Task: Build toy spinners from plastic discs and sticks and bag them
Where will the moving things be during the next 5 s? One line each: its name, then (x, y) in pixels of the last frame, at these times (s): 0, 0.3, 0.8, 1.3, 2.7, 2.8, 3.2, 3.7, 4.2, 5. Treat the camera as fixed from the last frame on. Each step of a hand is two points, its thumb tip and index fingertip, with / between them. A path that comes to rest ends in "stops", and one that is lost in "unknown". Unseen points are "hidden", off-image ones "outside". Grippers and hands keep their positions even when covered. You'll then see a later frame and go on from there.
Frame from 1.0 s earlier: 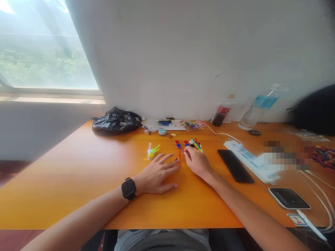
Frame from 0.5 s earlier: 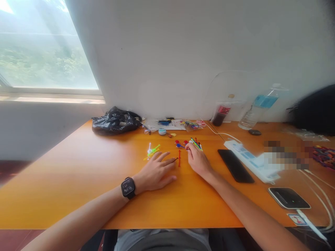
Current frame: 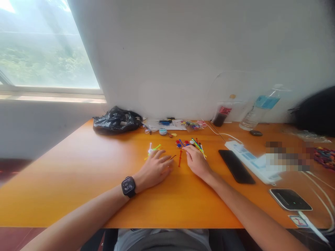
blue plastic disc: (179, 145) (179, 145) (179, 145) (178, 147) (167, 164) (167, 164) (169, 165) stops
blue plastic stick: (182, 143) (182, 146) (182, 148) (183, 149) (177, 171) (177, 171) (177, 171) (179, 169) (176, 168) (173, 167)
black toy spinner: (172, 158) (170, 159) hidden hidden (148, 154) (148, 154) (148, 154) hidden hidden hidden
left hand: (171, 168)/(173, 165) (169, 164)/(169, 168) (160, 156)/(162, 155) (154, 154)/(159, 148) (170, 166)/(170, 166) (169, 165)/(170, 166) (170, 167)/(171, 168) (174, 175)/(174, 169) (172, 170)/(171, 171) (172, 169)/(170, 170)
right hand: (189, 153)/(180, 150) (187, 152)/(181, 151) (187, 152)/(182, 151) (188, 153)/(181, 153) (178, 160)/(176, 162) (178, 159)/(177, 162) (175, 171)/(176, 170) (176, 173)/(176, 174) (174, 171)/(174, 171) (175, 169)/(173, 169)

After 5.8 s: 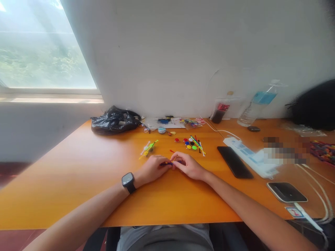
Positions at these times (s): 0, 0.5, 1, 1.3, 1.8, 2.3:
left hand: (170, 165)/(171, 168) (171, 165)/(173, 167) (170, 164)/(171, 167) (172, 165)/(170, 169) (172, 167)/(169, 170) (175, 170)/(174, 156)
right hand: (173, 163)/(172, 162) (171, 162)/(172, 161) (171, 161)/(171, 161) (171, 162)/(171, 161) (172, 161)/(172, 161) (179, 148)/(179, 156)

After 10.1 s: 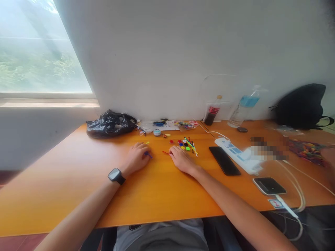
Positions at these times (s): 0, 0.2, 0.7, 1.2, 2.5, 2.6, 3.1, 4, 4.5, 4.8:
red plastic stick: (166, 153) hidden hidden hidden (169, 156) (168, 157) (167, 161) stops
red plastic disc: (171, 142) (171, 142) (172, 142) (172, 142) (164, 155) (162, 157) (162, 161) stops
left hand: (150, 155)/(152, 153) (156, 160)/(153, 151) (157, 158)/(155, 152) (163, 168)/(169, 162) (162, 168)/(164, 152) (162, 167)/(165, 153) (164, 164)/(167, 161) (164, 164)/(164, 166) stops
right hand: (172, 154)/(171, 155) (175, 147)/(172, 148) (178, 148)/(172, 145) (178, 148)/(173, 148) (175, 157)/(172, 160) (174, 158)/(171, 162) (173, 161)/(170, 163) (165, 163)/(165, 165) stops

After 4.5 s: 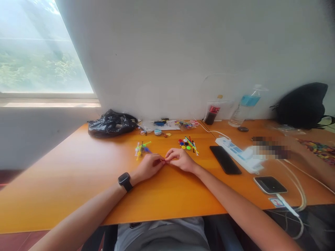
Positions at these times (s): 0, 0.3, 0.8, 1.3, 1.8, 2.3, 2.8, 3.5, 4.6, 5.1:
blue plastic disc: (146, 150) (146, 150) (146, 150) (146, 150) (146, 150) (146, 150) (146, 150) hidden (150, 150) (156, 153)
blue plastic stick: (148, 151) (148, 151) hidden hidden hidden hidden hidden hidden (152, 150) (159, 153)
left hand: (165, 162)/(166, 165) (165, 162)/(166, 165) (164, 163)/(166, 165) (166, 162)/(166, 165) (165, 163)/(166, 166) (165, 163)/(166, 165) (165, 163)/(166, 166) (162, 154)/(165, 154) (149, 143)/(151, 145) (156, 150)/(160, 151)
right hand: (167, 161)/(165, 162) (167, 162)/(165, 162) (167, 161)/(167, 160) (167, 162)/(167, 162) (167, 163)/(167, 163) (167, 163)/(167, 163) (168, 162)/(167, 163) (175, 145)/(177, 156) (172, 151)/(173, 152) (173, 150)/(171, 151)

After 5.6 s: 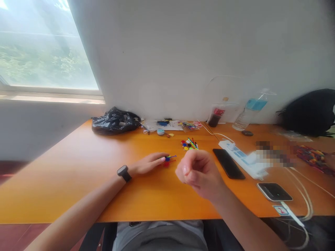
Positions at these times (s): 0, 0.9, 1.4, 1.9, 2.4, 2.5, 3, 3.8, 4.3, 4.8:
left hand: (167, 159)/(169, 158) (167, 159)/(170, 155) (167, 158)/(169, 157) (164, 158)/(167, 157) (164, 158)/(165, 159) (164, 158)/(165, 159) (163, 158)/(162, 157) (142, 138)/(143, 136) (148, 142)/(149, 137) (155, 135)/(155, 135)
right hand: (187, 176)/(184, 174) (168, 158)/(166, 156) (167, 158)/(167, 157) (167, 159)/(167, 157) (167, 159)/(167, 158) (166, 159)/(166, 158) (170, 156)/(168, 160) (175, 154)/(168, 160) (172, 151)/(167, 161) (171, 151)/(166, 162)

